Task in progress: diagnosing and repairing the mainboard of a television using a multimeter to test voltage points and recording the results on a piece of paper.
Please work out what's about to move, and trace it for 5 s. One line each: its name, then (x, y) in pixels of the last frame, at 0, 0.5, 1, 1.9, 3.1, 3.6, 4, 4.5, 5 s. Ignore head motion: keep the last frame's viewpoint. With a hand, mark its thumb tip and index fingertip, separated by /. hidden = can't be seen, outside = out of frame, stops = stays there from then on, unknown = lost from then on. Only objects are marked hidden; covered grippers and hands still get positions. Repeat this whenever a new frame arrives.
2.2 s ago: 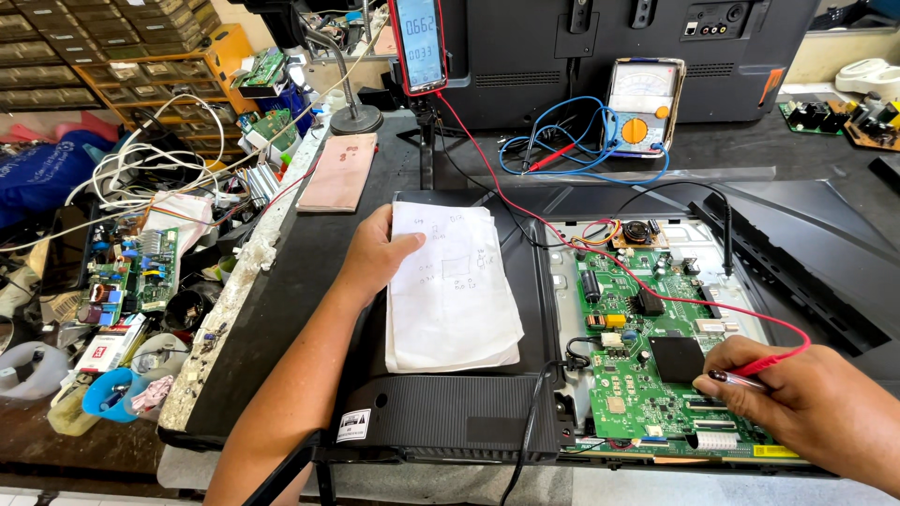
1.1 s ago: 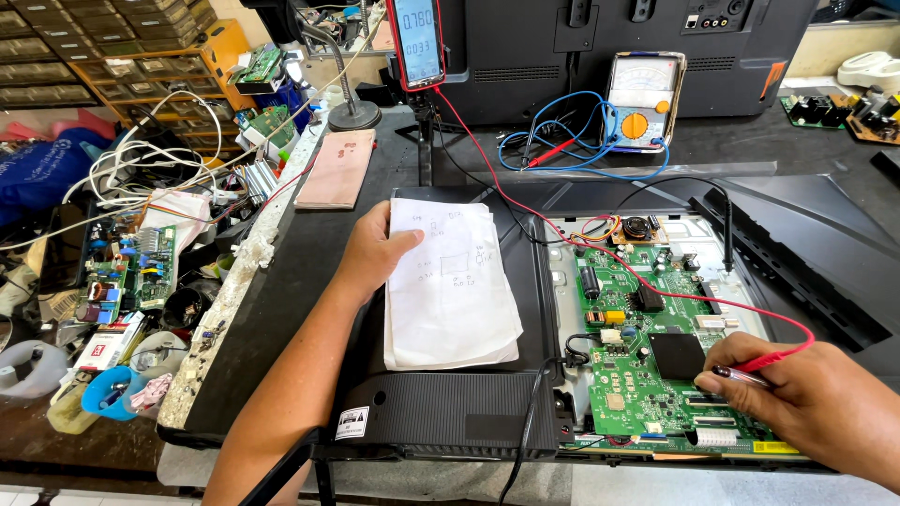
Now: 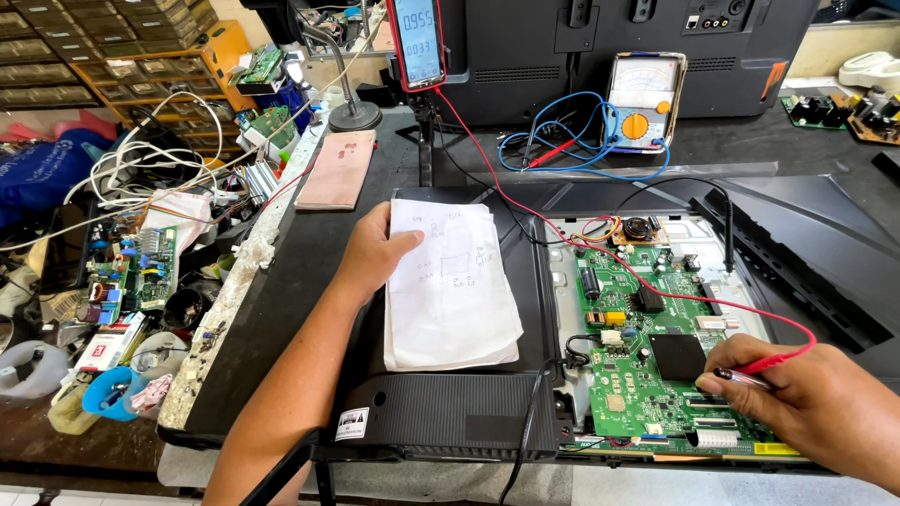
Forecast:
red test probe with red lead: (757, 365) (756, 366) (754, 365) (772, 355) (875, 320) stops
clear ballpoint pen with dark cap: (741, 377) (741, 377) (738, 378) (760, 368) hidden (536, 208) (489, 225) (495, 230) (453, 235)
stack of white paper with notes: (450, 282) (449, 282) (446, 285) (447, 288) (445, 268) (445, 268) (438, 273) (437, 287) (414, 291)
left hand: (416, 236)/(418, 218) (417, 236)/(419, 218) (415, 236)/(416, 219) (417, 237)/(416, 219) (408, 227)/(391, 217) (408, 228)/(389, 216) (397, 236)/(375, 200) (449, 290)/(443, 255) (418, 273)/(421, 260)
right hand: (710, 386)/(714, 387) (710, 386)/(713, 386) (710, 387)/(713, 389) (721, 375)/(725, 376) (834, 238)/(780, 223) (492, 227)/(494, 225) (455, 244)/(457, 246) (459, 250)/(460, 249) (421, 255)/(423, 256)

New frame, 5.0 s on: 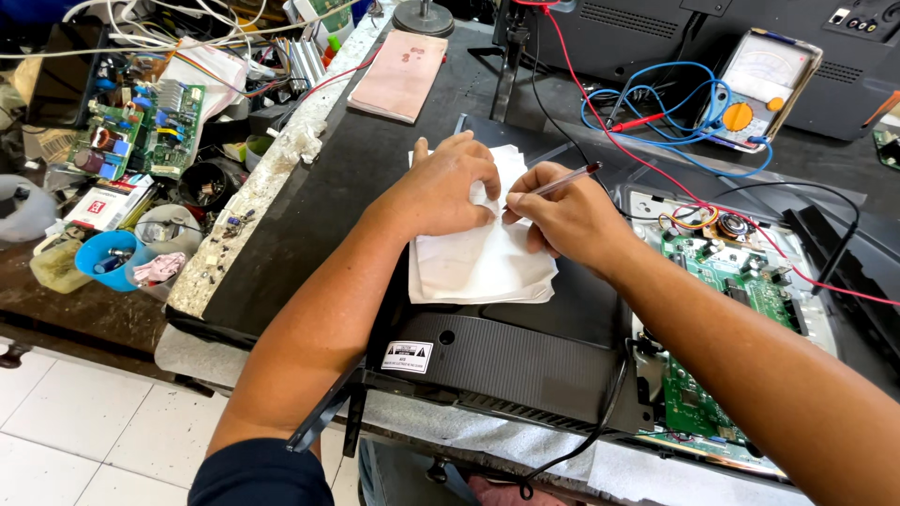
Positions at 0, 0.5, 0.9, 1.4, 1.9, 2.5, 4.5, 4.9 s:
clear ballpoint pen with dark cap: (553, 186) (557, 189) (552, 192) (829, 177) outside outside hidden hidden
left hand: (489, 217)/(496, 204) (492, 206)/(463, 138) (486, 211)/(465, 149) (501, 219)/(475, 158) (503, 219)/(478, 159) (489, 217)/(469, 162) (490, 224)/(472, 160) (492, 215)/(472, 155)
right hand: (511, 198)/(507, 201) (519, 204)/(511, 206) (519, 211)/(516, 206) (719, 203)/(734, 202) (788, 264)/(802, 249) outside unknown

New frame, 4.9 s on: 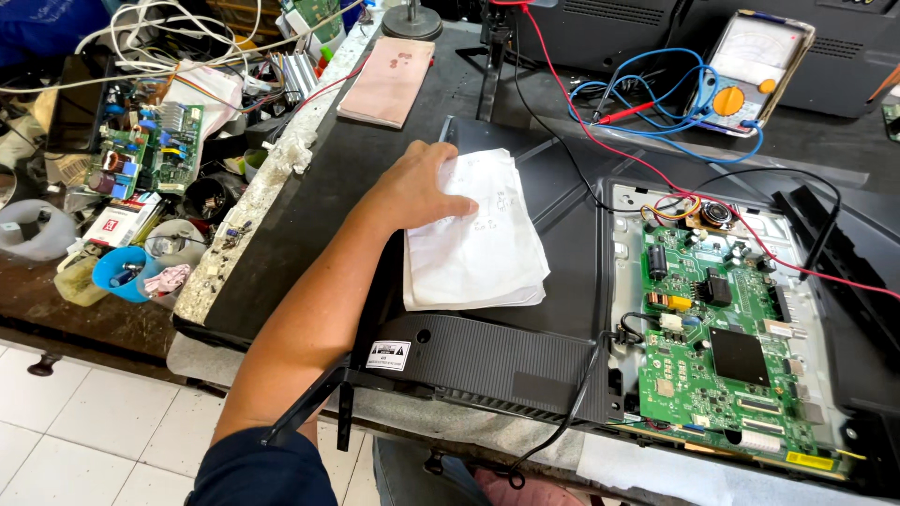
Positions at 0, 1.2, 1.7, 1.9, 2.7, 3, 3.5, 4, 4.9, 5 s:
clear ballpoint pen with dark cap: hidden (521, 174) (515, 182) (515, 184) (518, 186) (520, 184) (516, 185) (525, 183) outside outside
stack of white paper with notes: (472, 233) (452, 214) (452, 216) (452, 215) (452, 215) (453, 215) (452, 215) (454, 215) (495, 230) (497, 232)
left hand: (472, 208)/(452, 151) (462, 209)/(435, 142) (463, 207)/(440, 146) (459, 206)/(439, 145) (458, 205)/(437, 146) (457, 204)/(437, 145) (458, 205)/(437, 145) (459, 205)/(438, 146) (473, 215)/(466, 158) (476, 215)/(469, 159)
right hand: outside/(831, 263) (478, 187)/(478, 189) (477, 204)/(473, 200) (478, 206)/(475, 199) (480, 208)/(477, 202) (482, 206)/(478, 203) (478, 208)/(473, 205) (485, 205)/(481, 202) outside outside

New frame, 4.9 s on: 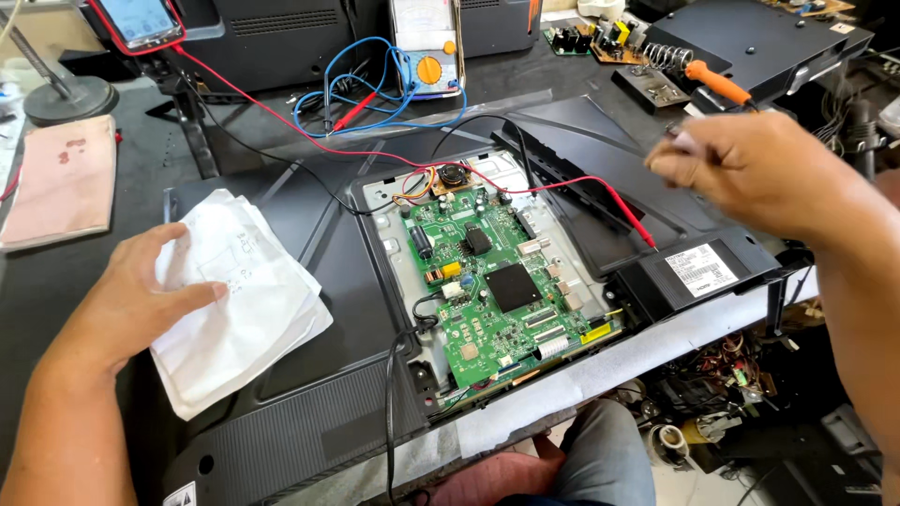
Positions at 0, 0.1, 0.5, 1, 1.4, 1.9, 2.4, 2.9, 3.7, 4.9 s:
red test probe with red lead: (640, 229) (640, 229) (637, 219) (631, 219) (658, 228) stops
clear ballpoint pen with dark cap: (685, 142) (672, 178) (659, 200) (655, 210) (683, 181) (383, 57) (314, 103) (311, 18) (577, 16) (754, 114)
stack of white paper with notes: (235, 299) (238, 300) (247, 294) (252, 294) (246, 300) (220, 309) stops
red test probe with blue lead: (353, 112) (353, 112) (353, 112) (353, 112) (353, 112) (353, 112) (344, 126) (330, 72) (534, 96) (689, 162)
black test probe with blue lead: (328, 108) (328, 108) (328, 108) (328, 108) (328, 108) (328, 108) hidden hidden (509, 70) (301, 290)
left hand: (219, 289)/(185, 232) (221, 288)/(189, 231) (226, 287)/(193, 230) (229, 289)/(194, 230) (224, 292)/(185, 234) (130, 236)/(105, 228) (142, 231)/(102, 224) (146, 227)/(110, 218) (573, 57)/(554, 89) (334, 218)/(376, 226)
right hand: (654, 168)/(664, 183) (654, 206)/(667, 208) (639, 235)/(667, 236) (637, 231)/(667, 232) (655, 181)/(695, 212) (398, 87)/(423, 87) (314, 121)/(343, 113) (310, 70)/(325, 56) (543, 105)/(549, 73) (705, 140)/(714, 156)

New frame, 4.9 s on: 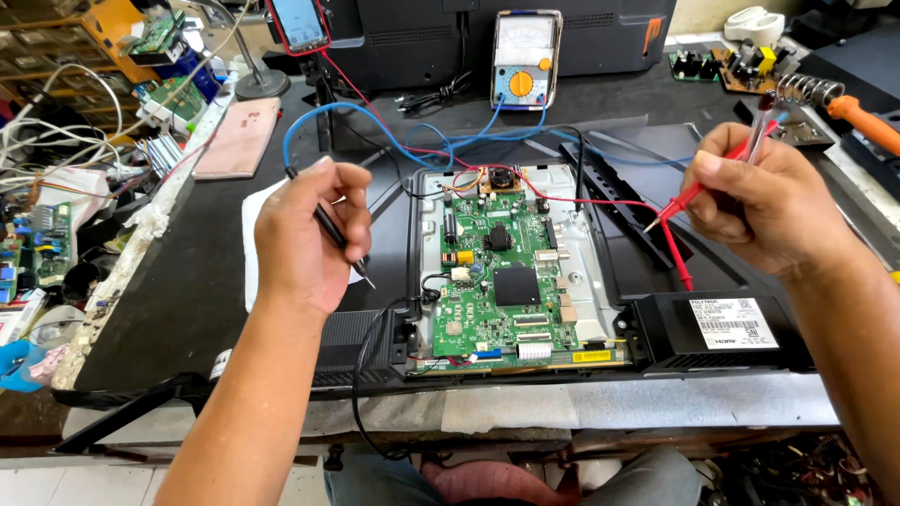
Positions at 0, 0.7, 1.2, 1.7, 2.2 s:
clear ballpoint pen with dark cap: (755, 138) (736, 203) (679, 259) (672, 247) (670, 254)
red test probe with blue lead: (699, 184) (662, 238) (632, 267) stops
black test probe with blue lead: (330, 226) (383, 261) (403, 278) (393, 299) (402, 305)
left hand: (327, 163)/(361, 178) (347, 207)/(391, 239) (400, 261)/(408, 271) (404, 286)/(393, 295) (408, 293)/(403, 300)
right hand: (698, 160)/(711, 178) (672, 206)/(634, 225) (617, 269)/(603, 262) (623, 259)/(602, 261) (619, 266)/(602, 265)

